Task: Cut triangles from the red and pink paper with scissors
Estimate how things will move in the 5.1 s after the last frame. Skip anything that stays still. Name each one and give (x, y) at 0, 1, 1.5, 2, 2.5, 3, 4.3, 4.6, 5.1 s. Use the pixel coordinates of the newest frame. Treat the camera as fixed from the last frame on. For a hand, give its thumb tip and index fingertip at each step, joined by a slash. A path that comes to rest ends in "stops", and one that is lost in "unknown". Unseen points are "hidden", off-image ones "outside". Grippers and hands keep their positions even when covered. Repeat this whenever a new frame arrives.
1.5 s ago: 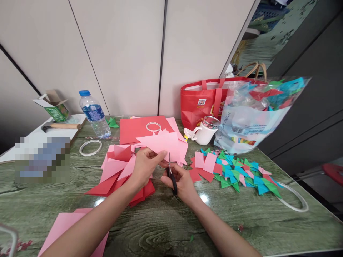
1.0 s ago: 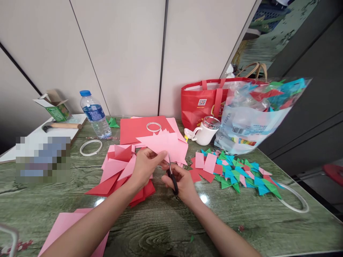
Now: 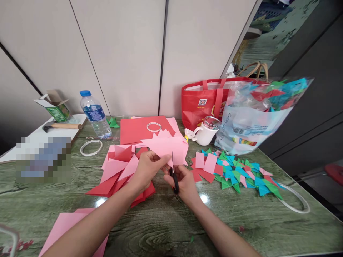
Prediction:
folded pink paper piece: (165, 148) (165, 148) (164, 148) (165, 151) (165, 151) (165, 153) (165, 157) (165, 157) (167, 160)
left hand: (173, 157)/(169, 162) (173, 158)/(171, 164) (170, 153)/(168, 160) (172, 156)/(171, 159) (171, 155)/(171, 161) (172, 157)/(171, 158) (170, 155)/(166, 172) (171, 156)/(168, 172) (173, 158)/(170, 175)
right hand: (162, 178)/(170, 173) (162, 177)/(171, 175) (162, 177)/(169, 172) (163, 178)/(170, 165) (163, 178)/(169, 168) (163, 176)/(170, 171) (165, 176)/(168, 166) (165, 175)/(168, 166) (166, 174)/(172, 168)

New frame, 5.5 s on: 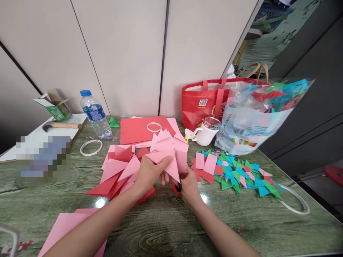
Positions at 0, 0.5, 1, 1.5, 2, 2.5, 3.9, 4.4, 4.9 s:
black-handled scissors: (179, 180) (179, 178) (195, 160) (187, 167) (188, 166) (183, 161) (193, 165) (170, 176) (172, 178)
folded pink paper piece: (167, 161) (167, 160) (161, 152) (161, 152) (158, 148) (137, 147) hidden hidden hidden
pink paper sheet: hidden hidden hidden hidden hidden (165, 150) (174, 151) (167, 139) (171, 147)
small pink paper strip: (182, 161) (182, 161) (202, 153) stops
left hand: (173, 158)/(170, 175) (173, 159)/(170, 175) (167, 152)/(167, 159) (173, 159)/(171, 163) (168, 153)/(165, 156) (134, 151)/(131, 138) (172, 160)/(171, 160) (156, 143)/(152, 153) (164, 157)/(156, 163)
right hand: (167, 175)/(173, 170) (167, 174)/(174, 172) (193, 155)/(190, 154) (174, 167)/(180, 160) (177, 166)/(181, 160) (181, 165)/(182, 158) (182, 161)/(187, 161) (160, 182)/(161, 171) (161, 182)/(161, 171)

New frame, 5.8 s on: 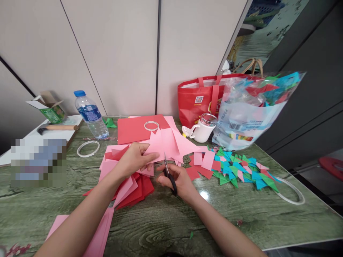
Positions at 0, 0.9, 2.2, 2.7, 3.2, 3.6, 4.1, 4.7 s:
black-handled scissors: (169, 175) (171, 175) (170, 176) (170, 176) (170, 175) (167, 177) (166, 184) (170, 177)
pink paper sheet: (167, 146) (167, 149) (163, 154) (162, 154) (162, 155) (157, 151) (150, 155) (157, 163)
left hand: (160, 156)/(150, 162) (163, 159)/(156, 166) (164, 154)/(159, 163) (164, 157)/(157, 164) (164, 157)/(157, 163) (159, 147)/(149, 157) (154, 150)/(150, 156) (163, 157)/(154, 161)
right hand: (157, 179)/(158, 172) (159, 178)/(161, 170) (158, 180)/(162, 170) (158, 179)/(162, 171) (157, 178)/(164, 172) (157, 181)/(165, 173) (160, 197)/(156, 160) (158, 185)/(159, 161)

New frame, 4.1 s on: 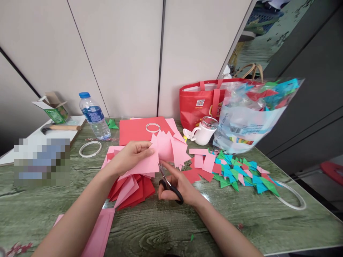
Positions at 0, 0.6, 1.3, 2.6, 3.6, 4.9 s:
black-handled scissors: (168, 186) (172, 178) (174, 184) (174, 185) (175, 188) (177, 172)
pink paper sheet: (152, 156) (159, 164) (160, 169) (160, 175) (162, 177) (138, 168)
left hand: (157, 151)/(153, 157) (166, 158)/(156, 163) (166, 163)/(153, 166) (166, 160)/(153, 169) (166, 158)/(155, 168) (145, 152)/(135, 160)
right hand: (162, 198)/(158, 161) (160, 186)/(161, 162) (160, 185)/(160, 176) (159, 190)/(160, 175) (159, 187)/(162, 180) (166, 171)/(169, 169)

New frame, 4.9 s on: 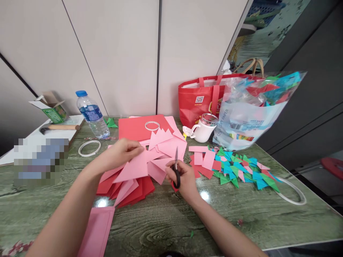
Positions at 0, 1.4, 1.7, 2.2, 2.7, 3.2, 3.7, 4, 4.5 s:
black-handled scissors: (176, 170) (171, 173) stops
pink paper sheet: (136, 166) (113, 163) stops
pointed pink paper piece: (162, 165) (155, 136) (160, 141) stops
left hand: (144, 150)/(133, 158) (159, 144)/(155, 143) (165, 153)/(162, 152) (167, 156)/(164, 154) (167, 157)/(163, 154) (167, 156)/(163, 154) (167, 157)/(163, 153) (166, 156)/(163, 152) (167, 157)/(164, 155)
right hand: (165, 169)/(168, 167) (159, 174)/(162, 165) (158, 178)/(159, 168) (158, 178)/(159, 170) (158, 179)/(159, 170) (158, 179)/(160, 171) stops

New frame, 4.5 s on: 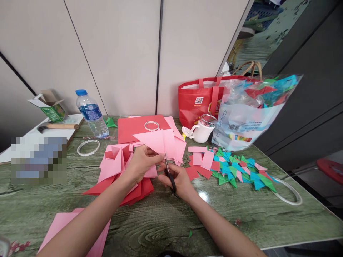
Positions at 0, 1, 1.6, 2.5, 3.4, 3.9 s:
pointed pink paper piece: (161, 143) (162, 144) (163, 146) (163, 146) (162, 151) (163, 151)
left hand: (167, 156)/(164, 155) (165, 154)/(165, 159) (168, 158)/(167, 161) (168, 157)/(167, 160) (166, 155)/(165, 157) (166, 156)/(165, 163)
right hand: (157, 177)/(159, 173) (156, 180)/(159, 173) (157, 179)/(164, 171) (158, 174)/(164, 173) (158, 177)/(163, 175) (158, 177)/(166, 177)

